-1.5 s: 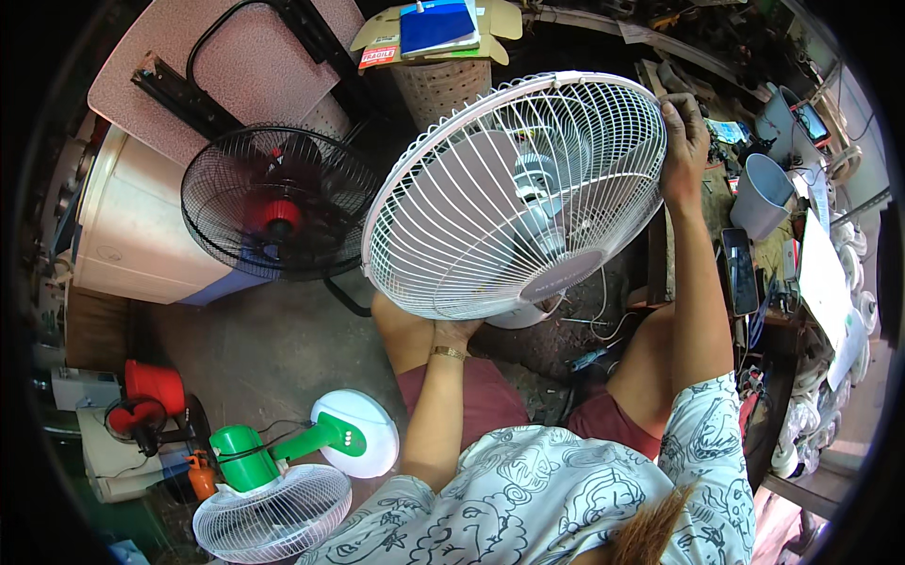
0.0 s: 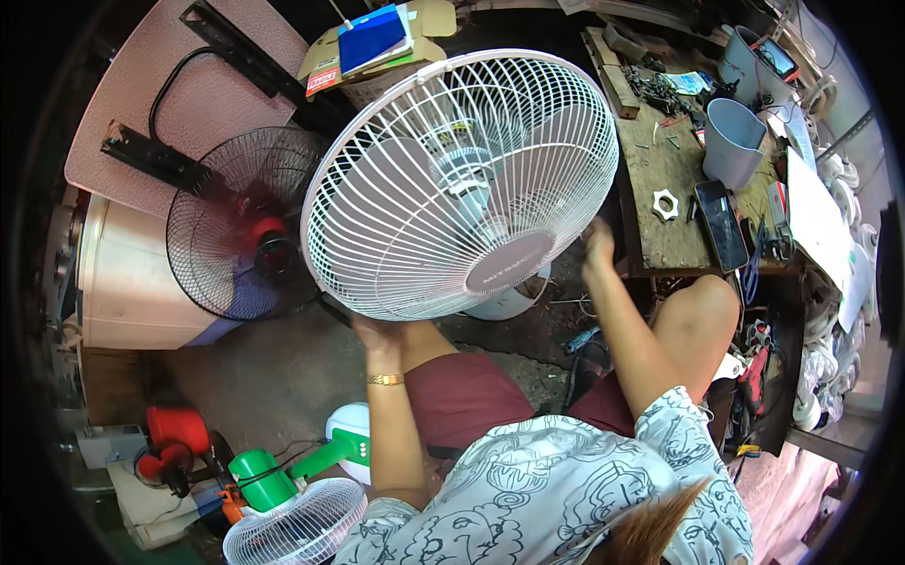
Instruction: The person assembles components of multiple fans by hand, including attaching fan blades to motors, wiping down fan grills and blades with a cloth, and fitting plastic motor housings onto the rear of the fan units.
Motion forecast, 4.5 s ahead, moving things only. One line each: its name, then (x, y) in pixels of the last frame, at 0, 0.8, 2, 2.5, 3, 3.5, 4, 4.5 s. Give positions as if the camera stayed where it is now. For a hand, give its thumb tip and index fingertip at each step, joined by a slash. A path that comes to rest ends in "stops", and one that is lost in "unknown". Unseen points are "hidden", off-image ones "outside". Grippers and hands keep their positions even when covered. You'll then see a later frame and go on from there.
white stand fan: (461, 191) (452, 203) (444, 206) (449, 204) (455, 202) (467, 211) (459, 226) (459, 227)
left hand: (346, 296)/(364, 273) (498, 116)/(490, 60) (319, 153)/(345, 135) (308, 170)/(333, 132) (375, 313)/(406, 275) (362, 164)/(400, 148) (405, 236)/(427, 223) (445, 288)/(457, 280)
right hand: (589, 214)/(583, 212) (564, 193)/(538, 181) (608, 32)/(540, 48) (537, 52)/(508, 87) (518, 73)/(511, 105) (568, 251)/(516, 185) (569, 324)/(563, 273) (588, 269)/(591, 247)

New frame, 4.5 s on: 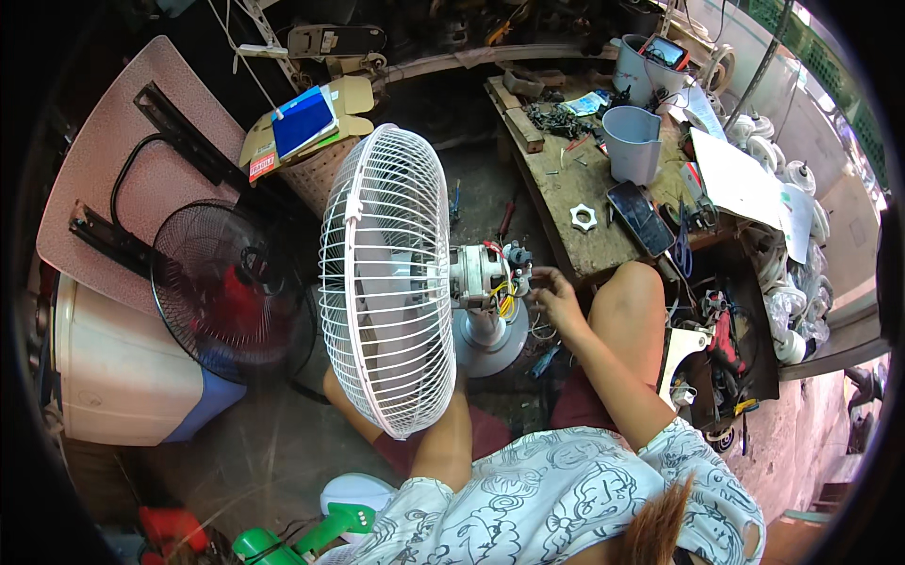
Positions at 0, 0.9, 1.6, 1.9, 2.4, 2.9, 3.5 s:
white plastic motor housing: (632, 144) (633, 139) (577, 285) (577, 278) (590, 213) (554, 198) (666, 213)
left hand: (405, 341)/(414, 333) (554, 403)/(554, 373) (545, 274)/(579, 255) (535, 273)/(578, 251) (551, 208)/(578, 198) (510, 203)/(539, 182) (623, 207)/(647, 194)
right hand: (533, 292)/(531, 273) (647, 157)/(653, 141) (625, 346)/(622, 324) (577, 303)/(564, 283) (564, 227)/(555, 202) (621, 161)/(620, 151) (750, 259)/(751, 246)

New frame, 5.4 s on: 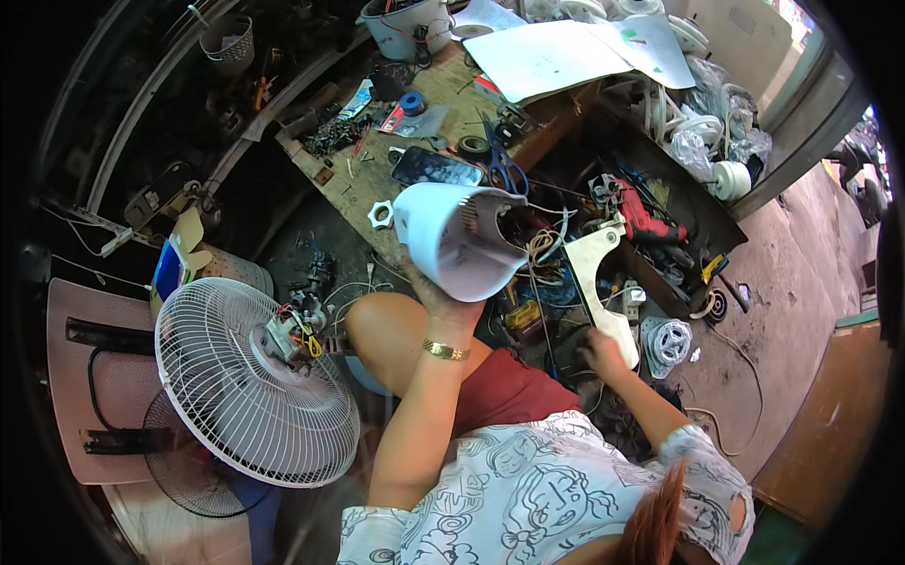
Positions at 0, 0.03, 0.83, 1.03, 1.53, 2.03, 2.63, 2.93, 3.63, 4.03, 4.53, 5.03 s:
white plastic motor housing: (457, 240) (459, 239) (457, 240) (401, 239) (391, 257) (502, 267) (513, 257) (507, 267) (507, 259) (485, 264) stops
small cleaning brush: (583, 349) (587, 337) (480, 253) (439, 222) hidden hidden (556, 270) (556, 267) (557, 262) (532, 262) (534, 267) (535, 272)
left hand: (415, 239)/(453, 207) (412, 242)/(450, 209) (415, 249)/(449, 224) (361, 265)/(389, 224) (348, 274)/(380, 223) (458, 273)/(495, 248) (474, 253)/(512, 236) (464, 258)/(508, 240) (463, 260)/(508, 247) (444, 271)/(481, 259) (451, 264)/(493, 245) (452, 260)/(490, 243)
right hand: (588, 347)/(588, 338) (591, 340)/(592, 331) (431, 255)/(424, 226) (455, 256)/(456, 241) (452, 115)/(450, 101) (527, 304)/(520, 290) (577, 298)/(573, 286) (591, 307)/(589, 301) (600, 280)/(589, 268) (555, 270)/(549, 263) (513, 278)/(511, 272) (501, 282)/(498, 276)

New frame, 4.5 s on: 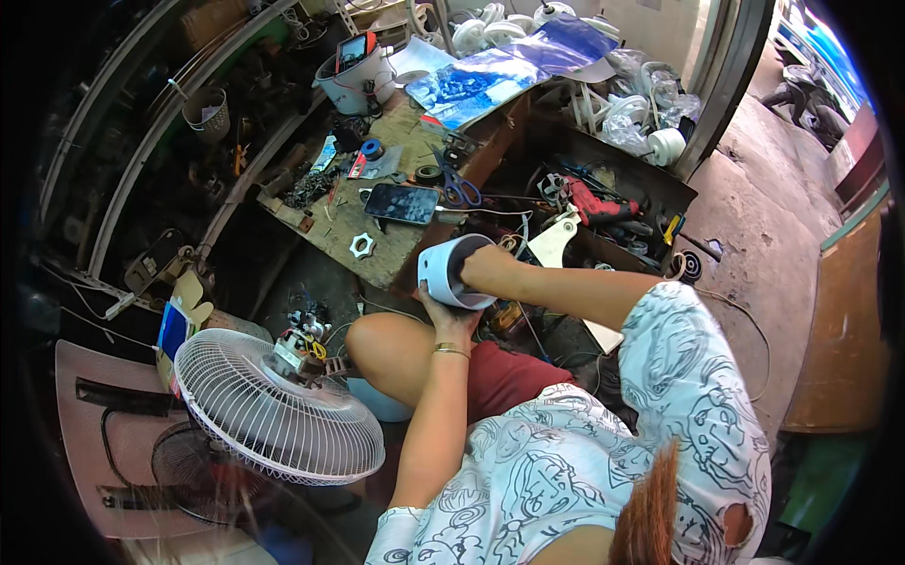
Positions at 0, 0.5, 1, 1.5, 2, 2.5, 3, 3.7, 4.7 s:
white plastic motor housing: (455, 273) (454, 268) (457, 274) (493, 249) (469, 277) (420, 260) (554, 263) (559, 273) (563, 285)
white and blue paper booklet: (495, 79) (495, 79) (495, 79) (495, 79) (495, 79) (495, 79) (495, 79) (461, 87) (460, 88)
small cleaning brush: (494, 263) (497, 267) (500, 270) (614, 258) hidden hidden hidden hidden hidden
left hand: (423, 278)/(457, 255) (424, 273)/(453, 252) (420, 273)/(443, 253) (516, 286)/(449, 227) (453, 289)/(404, 239) (425, 282)/(349, 247) (547, 263)/(521, 242) (550, 273)/(529, 258) (552, 279)/(535, 260)
right hand: (480, 278)/(478, 274) (470, 283)/(467, 279) (525, 288)/(526, 276) (615, 283)/(614, 266) (495, 289)/(449, 235) (431, 271)/(391, 230) (584, 85)/(574, 101) (508, 88)/(491, 81) (409, 219)/(391, 153)

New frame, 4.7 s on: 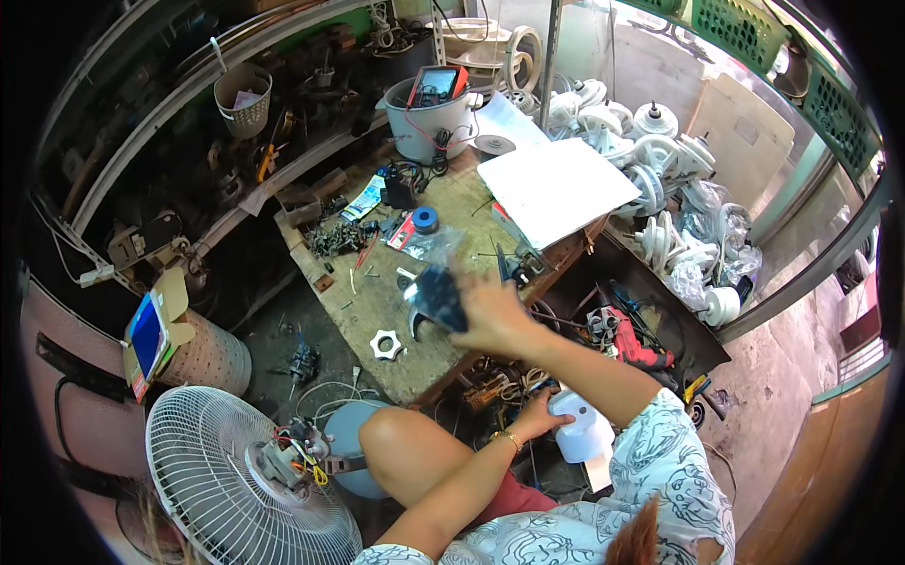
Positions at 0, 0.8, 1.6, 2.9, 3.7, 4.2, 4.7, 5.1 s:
white stand fan: (262, 477) (262, 477) (262, 477) (248, 480) (251, 483) (244, 490) (254, 491) (304, 552)
white plastic motor housing: (580, 425) (500, 380) (447, 551) (301, 463) (260, 468) (256, 477) (261, 555) (261, 555)
black smartphone: (438, 298) (569, 181) (556, 183) stops
left hand: (572, 419)/(559, 390) (472, 381)/(506, 354) (412, 438)/(452, 415) (152, 449)/(158, 427) (156, 454)/(163, 436) (151, 468)/(149, 444) (150, 486)/(145, 462) outside/(199, 560)
right hand: (455, 337)/(459, 254) (564, 163)/(586, 121) (532, 445)/(459, 377) (372, 461)/(345, 388) (330, 473)/(285, 411) (326, 488)/(267, 433) (345, 487)/(329, 464) (358, 517)/(332, 499)

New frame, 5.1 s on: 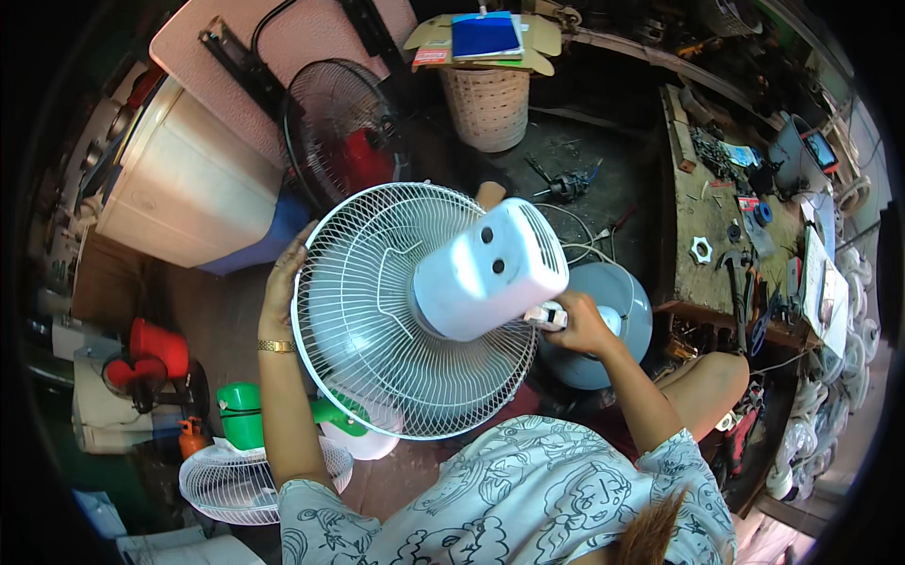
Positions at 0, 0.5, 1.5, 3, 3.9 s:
white stand fan: (421, 308) (415, 312) (399, 313) (426, 310) (418, 314)
white plastic motor housing: (488, 270) (488, 270) (446, 293) (536, 227) (456, 306)
left hand: (306, 244)/(317, 222) (423, 236)/(423, 202) (372, 217)/(380, 192) (389, 260)/(403, 234) (398, 321)/(417, 243)
right hand: (547, 333)/(543, 298) (548, 366)/(544, 296) (467, 349)/(417, 256) (560, 287)/(591, 125) (476, 367)/(449, 282)

